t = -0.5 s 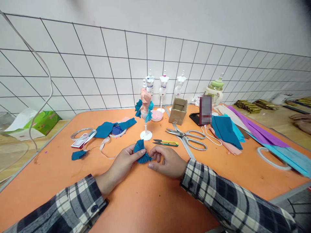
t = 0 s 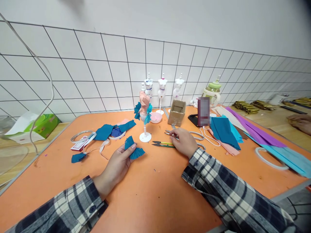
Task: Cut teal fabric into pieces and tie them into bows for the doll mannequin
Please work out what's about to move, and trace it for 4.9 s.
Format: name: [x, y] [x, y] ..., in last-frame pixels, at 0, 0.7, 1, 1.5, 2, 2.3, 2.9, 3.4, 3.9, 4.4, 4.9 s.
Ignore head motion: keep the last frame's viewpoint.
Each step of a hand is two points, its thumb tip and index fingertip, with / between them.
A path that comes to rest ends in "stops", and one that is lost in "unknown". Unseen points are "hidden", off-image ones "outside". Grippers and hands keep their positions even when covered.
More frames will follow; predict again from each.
pleated teal fabric piece: [134, 150] [132, 147] [133, 148] [136, 151] [138, 151] [138, 151] [136, 152] [143, 161] [147, 158] [141, 147] [147, 160]
yellow and black thread snips: [164, 144] [160, 148] [150, 155] [151, 156] [151, 156] [151, 157] [155, 149] [153, 157] [160, 148] [159, 148] [158, 159]
left hand: [137, 146]/[137, 145] [134, 145]/[134, 144] [136, 145]/[135, 143] [139, 147]/[139, 147] [140, 148]/[140, 146] [140, 148]/[141, 146] [140, 149]/[141, 147] [152, 165]/[153, 166] [149, 157]/[148, 162] [144, 150]/[144, 152] [148, 161]/[147, 166]
right hand: [172, 137]/[170, 136] [161, 153]/[159, 148] [150, 159]/[150, 154] [149, 162]/[149, 154] [149, 162]/[150, 156] [149, 162]/[149, 156] [151, 155]/[151, 144] [148, 164]/[149, 158] [153, 151]/[154, 152] [150, 154]/[150, 148] [148, 172]/[146, 158]

